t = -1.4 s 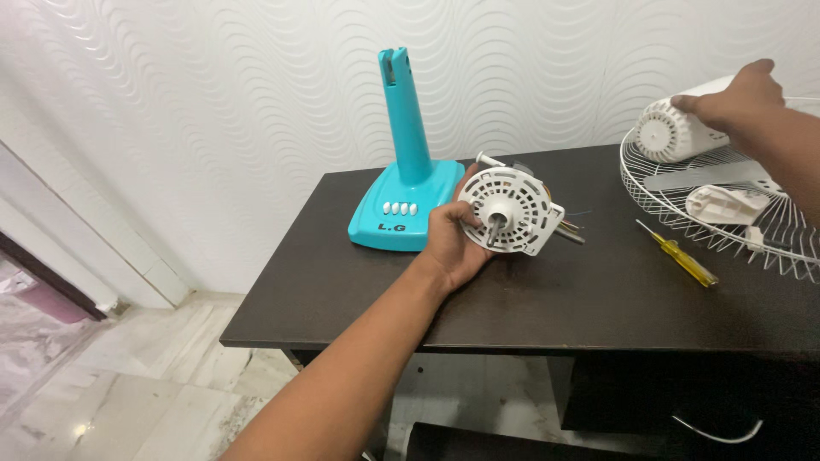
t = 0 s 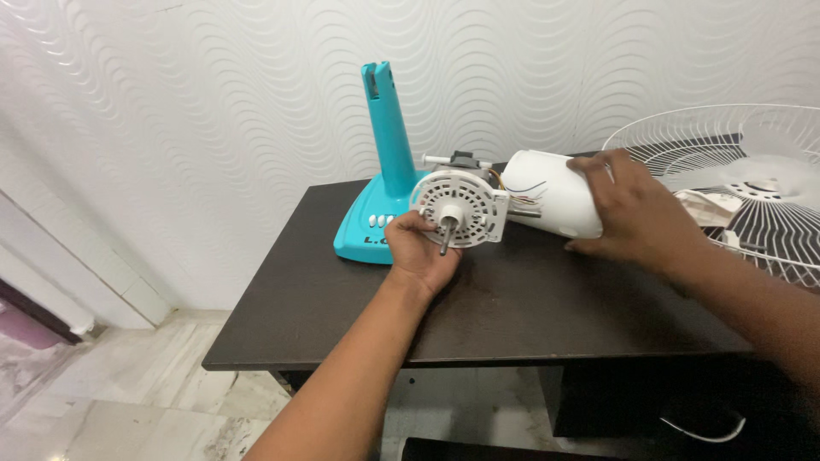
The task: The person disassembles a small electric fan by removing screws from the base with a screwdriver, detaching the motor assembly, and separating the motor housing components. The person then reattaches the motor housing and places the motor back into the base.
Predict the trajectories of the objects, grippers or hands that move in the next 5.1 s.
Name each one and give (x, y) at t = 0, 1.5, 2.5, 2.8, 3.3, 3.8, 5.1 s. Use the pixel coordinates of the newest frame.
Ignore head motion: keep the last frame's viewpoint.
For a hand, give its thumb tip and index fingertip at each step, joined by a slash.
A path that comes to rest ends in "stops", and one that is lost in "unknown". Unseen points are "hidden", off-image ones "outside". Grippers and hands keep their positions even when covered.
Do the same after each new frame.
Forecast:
fan motor with white vented front plate: (459, 205) (487, 204) (490, 207) (504, 198) (514, 195) (479, 216) (490, 206)
white plastic motor housing: (553, 195) (560, 147) (565, 215) (577, 218) (577, 218) (543, 193) (551, 194)
left hand: (428, 222)/(457, 183) (446, 201)/(487, 186) (470, 182)/(488, 187) (465, 170)/(493, 176) (548, 211)/(497, 184) (475, 179)/(512, 186) (471, 185)/(515, 185)
right hand: (574, 255)/(581, 166) (597, 90)/(575, 131) (612, 172)/(586, 193) (639, 187)/(594, 203) (640, 184)/(594, 199) (562, 182)/(593, 140) (594, 148)/(618, 154)

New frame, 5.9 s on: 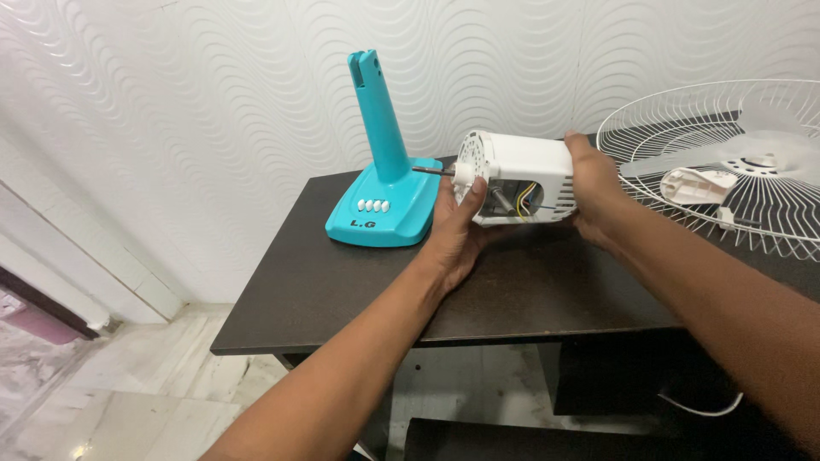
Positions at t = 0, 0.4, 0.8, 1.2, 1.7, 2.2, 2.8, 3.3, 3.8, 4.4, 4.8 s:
fan motor with white vented front plate: (479, 175) (489, 166) (496, 163) (507, 171) (516, 164) (506, 143) (514, 151) (511, 157) (496, 164) stops
white plastic motor housing: (529, 178) (538, 178) (550, 186) (552, 194) hidden hidden hidden hidden (529, 139) stops
left hand: (481, 177)/(477, 158) (505, 189)/(442, 151) (537, 214)/(442, 135) (551, 226)/(449, 137) (514, 193)/(483, 153) (478, 139)/(483, 131) (483, 132)/(488, 128) (474, 133)/(488, 129) (466, 137)/(479, 140) (451, 140)/(492, 140) (454, 136)/(498, 139)
right hand: (573, 135)/(546, 157) (574, 145)/(530, 164) (578, 153)/(551, 184) (537, 153)/(533, 168) (550, 150)/(530, 157) (541, 135)/(527, 128) (544, 124)/(532, 123) (535, 134)/(534, 124) (523, 150)/(542, 127) stops

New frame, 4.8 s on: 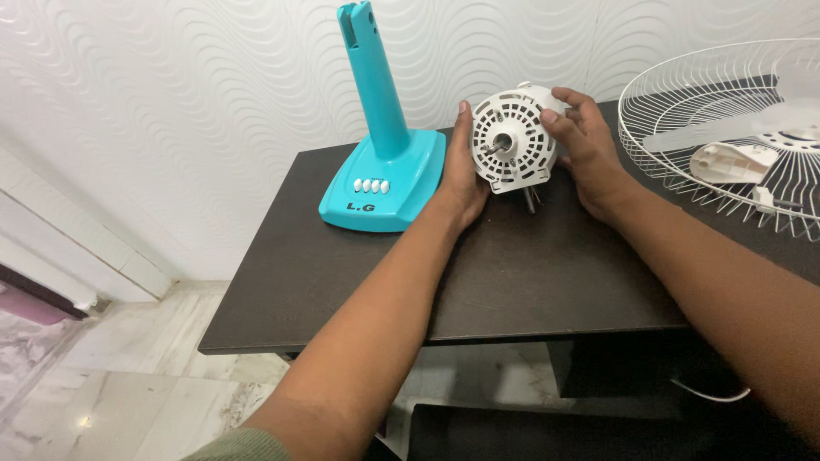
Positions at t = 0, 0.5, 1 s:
fan motor with white vented front plate: (511, 141) (509, 143) (577, 110)
white plastic motor housing: (545, 105) (543, 105) (523, 124)
left hand: (461, 104)/(509, 107) (450, 109)/(502, 109) (496, 118)/(493, 112)
right hand: (544, 119)/(558, 92) (549, 114)/(555, 95) (616, 79)/(544, 94)

